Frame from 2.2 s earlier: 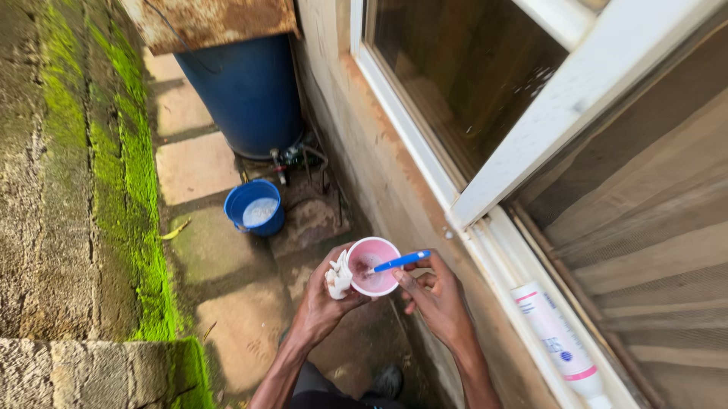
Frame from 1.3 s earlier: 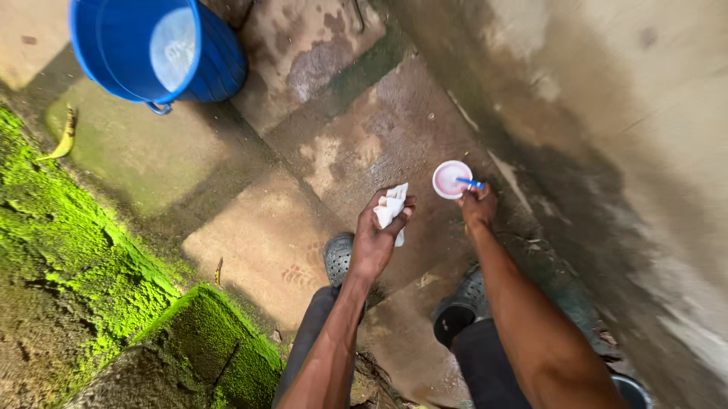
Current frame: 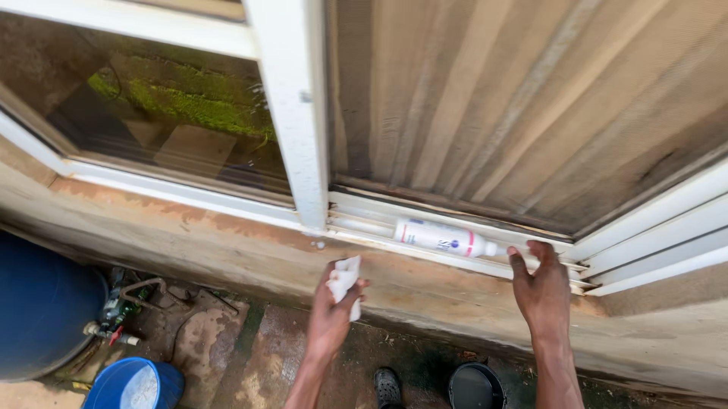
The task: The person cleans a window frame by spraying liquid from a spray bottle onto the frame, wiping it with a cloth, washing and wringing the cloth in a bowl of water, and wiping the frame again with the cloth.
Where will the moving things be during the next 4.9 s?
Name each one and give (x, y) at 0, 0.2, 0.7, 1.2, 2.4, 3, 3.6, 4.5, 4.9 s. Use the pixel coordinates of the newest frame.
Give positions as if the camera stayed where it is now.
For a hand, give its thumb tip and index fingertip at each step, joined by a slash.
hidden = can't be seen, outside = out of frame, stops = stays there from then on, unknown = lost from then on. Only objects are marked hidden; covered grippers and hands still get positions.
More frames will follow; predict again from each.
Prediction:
white cloth: (345, 281) (401, 260) (389, 267) (378, 314) (340, 311) (333, 308) (306, 284) (257, 314) (236, 345)
white and pink spray bottle: (444, 239) (443, 241) (418, 218) (377, 216) (376, 179) (368, 229) (380, 91) (350, 89) (333, 238)
left hand: (356, 281)/(350, 260) (415, 260)/(397, 225) (404, 258)/(395, 244) (388, 311)/(380, 282) (353, 303)/(348, 287) (346, 301)/(341, 284) (326, 269)/(325, 252) (273, 311)/(275, 287) (253, 346)/(263, 324)
right hand: (511, 250)/(532, 243) (504, 257)/(519, 244) (468, 215)/(475, 185) (407, 199)/(411, 141) (373, 154)/(398, 98) (359, 201)/(367, 166) (376, 45)/outside (304, 6)/outside (302, 217)/(321, 185)

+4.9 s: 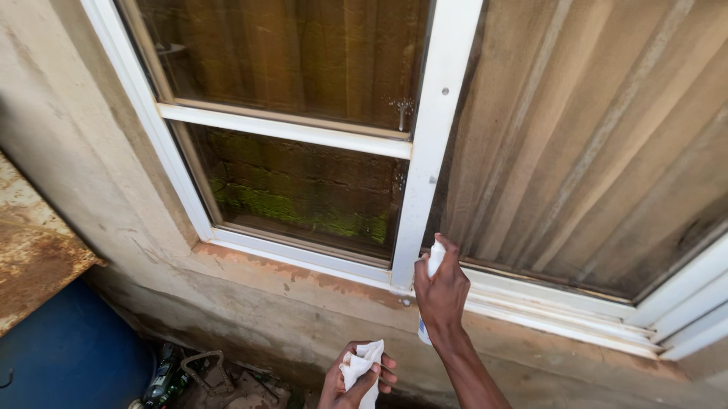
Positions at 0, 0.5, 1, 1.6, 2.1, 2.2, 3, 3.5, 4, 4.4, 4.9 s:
white cloth: (362, 365) (346, 375) outside outside outside outside (517, 400) (443, 361) (438, 296) (417, 275) (419, 259)
white and pink spray bottle: (432, 284) (433, 300) (456, 339) (660, 304) (674, 317) (656, 315) (608, 323) stops
left hand: (377, 365)/(381, 350) (361, 376)/(366, 361) outside/(387, 399) outside outside/(565, 408) outside (527, 392)/(514, 371) (453, 374)/(443, 357) (413, 340)/(403, 317) (429, 304)/(409, 279) (426, 287)/(411, 271)
right hand: (425, 257)/(440, 235) (425, 272)/(440, 248) (446, 311)/(463, 290) (654, 292)/(696, 275) (659, 320)/(694, 308) (653, 316)/(660, 307) (628, 356)/(616, 358) (449, 383)/(447, 350) (444, 301)/(450, 290) (420, 280)/(417, 272) (422, 271)/(421, 263)

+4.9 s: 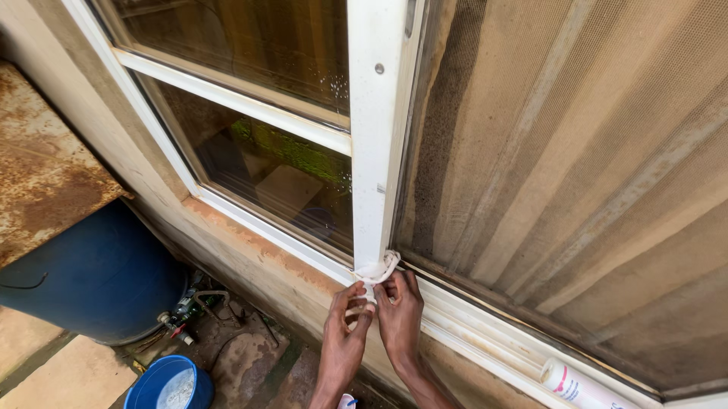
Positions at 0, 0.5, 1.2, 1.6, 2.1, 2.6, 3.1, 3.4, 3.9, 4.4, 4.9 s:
white cloth: (378, 269) (381, 224) (394, 189) outside (388, 150) (364, 276) (369, 228) (361, 266) (356, 294) (334, 286) (333, 291)
left hand: (368, 308)/(361, 282) (375, 277)/(360, 247) (383, 227)/(358, 178) (403, 240)/(361, 176) (362, 262)/(335, 213) (332, 336)/(328, 292) (286, 344)/(293, 306) (272, 340)/(280, 302) (268, 334)/(281, 306) stops
right hand: (376, 285)/(380, 274) (382, 246)/(390, 231) (384, 212)/(393, 194) (391, 0)/outside (396, 184)/(361, 154) (375, 282)/(354, 254) (363, 245)/(363, 225) (363, 279)/(368, 263) (357, 307)/(362, 296) (336, 300)/(339, 293) (334, 295)/(340, 291)

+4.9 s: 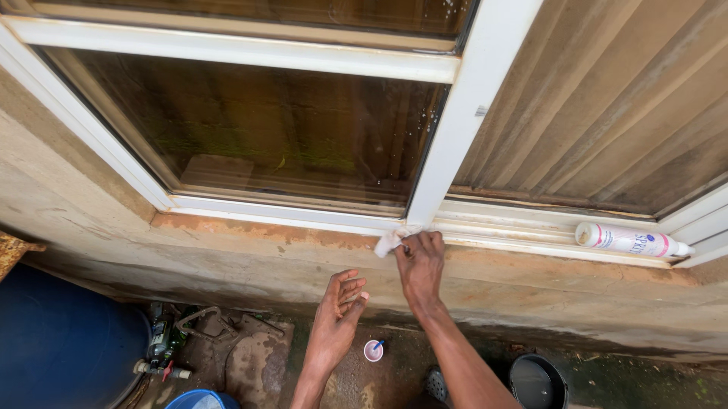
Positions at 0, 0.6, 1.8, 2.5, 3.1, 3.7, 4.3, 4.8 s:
white cloth: (395, 240) (534, 326) (564, 392) (547, 389) (535, 387) (546, 385) (559, 384) (551, 392)
left hand: (364, 296)/(356, 272) (506, 340)/(495, 310) (556, 391)/(551, 388) (524, 379)/(518, 373) (528, 373)/(527, 379) (528, 379)/(525, 389) (555, 380)/(548, 390) (542, 383)/(543, 391)
right hand: (398, 243)/(402, 237) (546, 339)/(545, 332) outside (526, 387)/(531, 387) (547, 391)/(549, 393) (554, 378)/(547, 378) (566, 381)/(563, 387) (573, 385)/(569, 387)

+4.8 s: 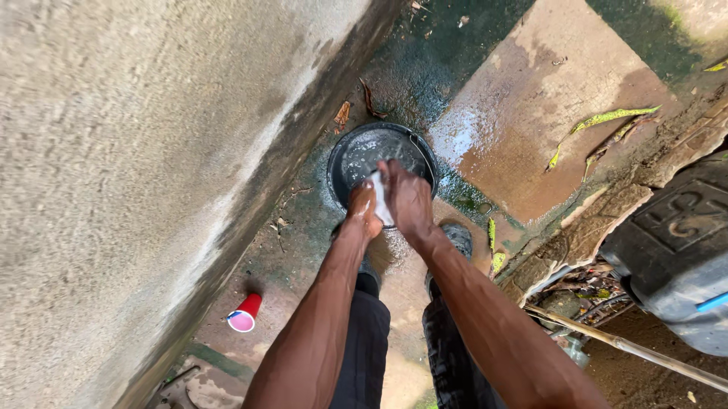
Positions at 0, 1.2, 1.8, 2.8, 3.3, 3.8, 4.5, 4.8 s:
white cloth: (380, 198) (374, 162) (382, 188) (374, 193) (383, 165) (378, 207) (381, 190) (384, 223)
left hand: (372, 174)/(380, 185) (384, 184)/(383, 181) (361, 218)/(370, 220) (362, 179)/(363, 179) (389, 197)/(388, 175) (366, 202)/(380, 203) (385, 183)/(394, 184) (395, 214)/(400, 215)
right hand: (384, 172)/(386, 174) (399, 221)/(403, 211) (404, 178)/(390, 185) (389, 178)/(393, 173) (393, 228)/(395, 221) (399, 181)/(377, 187) (393, 235)/(389, 229) (402, 203)/(396, 193)

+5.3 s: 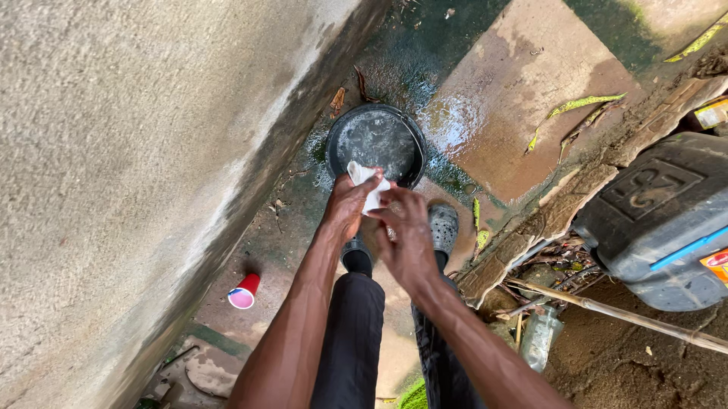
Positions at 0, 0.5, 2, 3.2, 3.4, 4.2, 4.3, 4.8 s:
white cloth: (369, 187) (381, 210) hidden hidden hidden hidden hidden outside
left hand: (378, 173)/(377, 171) (393, 228)/(398, 220) (362, 182)/(370, 178) unknown
right hand: (380, 228)/(373, 207) (400, 214)/(384, 183) (381, 206)/(377, 203) unknown

